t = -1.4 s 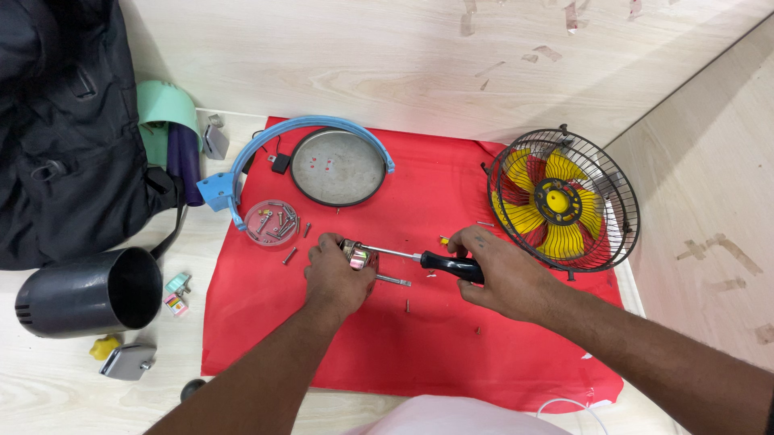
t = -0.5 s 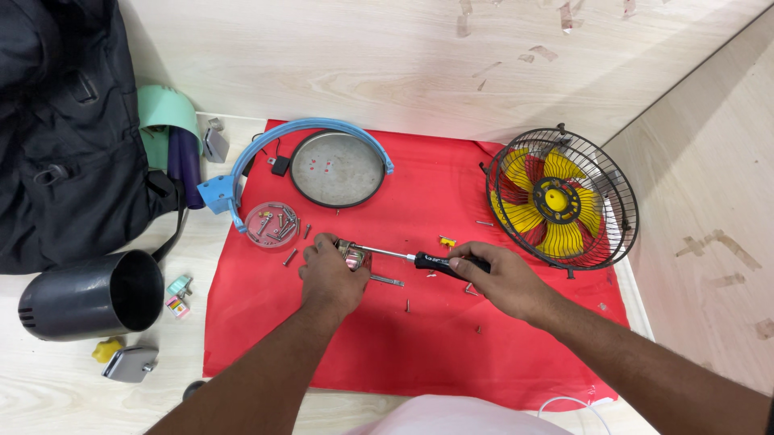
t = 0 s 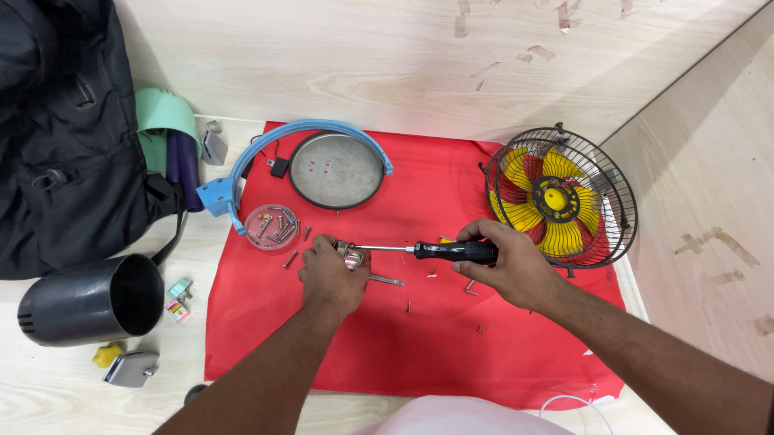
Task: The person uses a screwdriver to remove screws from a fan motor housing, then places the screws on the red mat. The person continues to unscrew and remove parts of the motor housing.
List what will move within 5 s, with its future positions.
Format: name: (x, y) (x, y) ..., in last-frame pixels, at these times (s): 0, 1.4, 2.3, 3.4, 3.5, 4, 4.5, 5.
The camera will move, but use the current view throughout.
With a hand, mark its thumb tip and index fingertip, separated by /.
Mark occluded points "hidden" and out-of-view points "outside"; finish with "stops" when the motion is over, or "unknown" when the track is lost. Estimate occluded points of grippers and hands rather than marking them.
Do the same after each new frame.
right hand: (456, 268)/(463, 246) (446, 246)/(445, 270) (449, 282)/(456, 267) (452, 278)/(445, 249) (460, 279)/(446, 262) (458, 281)/(446, 254) (446, 276)/(442, 271) (448, 282)/(445, 270)

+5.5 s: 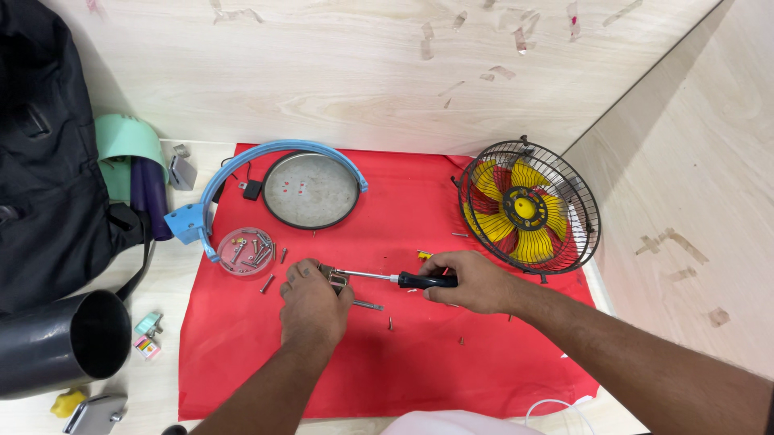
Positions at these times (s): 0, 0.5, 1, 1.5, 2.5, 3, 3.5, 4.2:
black-handled screwdriver: (400, 279) (409, 276) (401, 257) (391, 270) (384, 266) (387, 268) (432, 265) (463, 273)
metal fan motor with shaft: (334, 282) (329, 280) (379, 305) (381, 306) (372, 304) (371, 304) (348, 287) (317, 297)
left hand: (348, 291)/(313, 270) (344, 290)/(305, 273) (392, 318)/(361, 292) (392, 321)/(363, 291) (391, 315)/(354, 287) (390, 316)/(353, 288) (363, 293)/(326, 274) (335, 306)/(300, 285)
right hand: (430, 299)/(423, 283) (437, 291)/(432, 284) (400, 285)/(408, 283) (390, 296)/(392, 298) (376, 291)/(381, 298) (379, 294)/(379, 296) (427, 287)/(423, 285) (468, 294)/(475, 285)

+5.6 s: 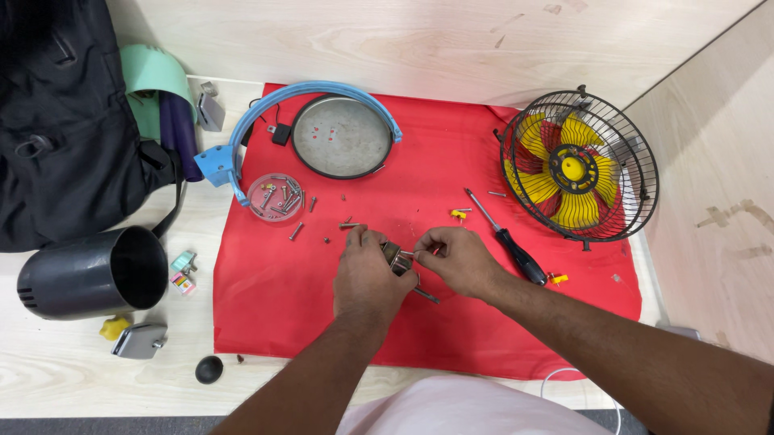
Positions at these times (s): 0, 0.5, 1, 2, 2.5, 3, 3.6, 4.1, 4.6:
metal fan motor with shaft: (395, 261) (396, 261) (397, 259) (396, 259) (384, 273) (390, 276) (397, 268) stops
left hand: (410, 275)/(381, 241) (409, 272)/(381, 245) (412, 274)/(382, 244) (406, 269)/(379, 250) (382, 245)/(366, 241) (395, 246)/(376, 244) (401, 264)/(387, 249) stops
right hand: (418, 257)/(420, 255) (407, 252)/(404, 255) (407, 246)/(405, 252) (410, 251)/(407, 244) (411, 257)/(409, 249) (410, 257)/(409, 251) (412, 257)/(410, 249) (410, 256)/(412, 257) (411, 258)/(417, 257)

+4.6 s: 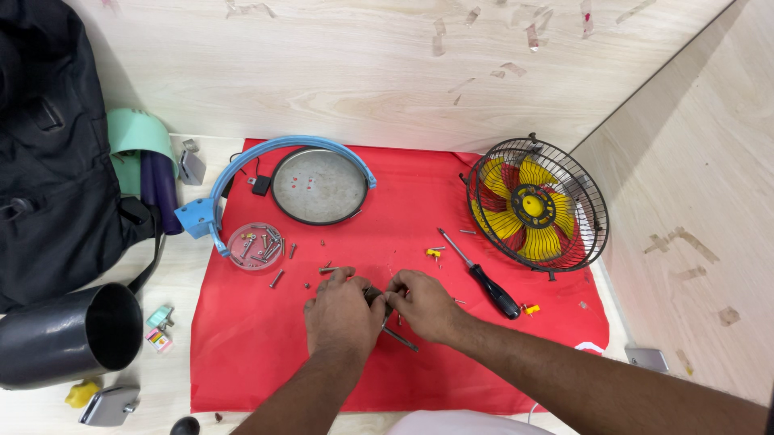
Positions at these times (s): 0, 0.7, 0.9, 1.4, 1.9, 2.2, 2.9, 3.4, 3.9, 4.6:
left hand: (380, 303)/(366, 291) (383, 303)/(364, 287) (383, 304)/(365, 289) (382, 305)/(364, 288) (380, 304)/(363, 289) (383, 305)/(365, 288) (381, 306)/(365, 293) (380, 307)/(365, 292) (380, 308)/(363, 295) (383, 322)/(363, 292)

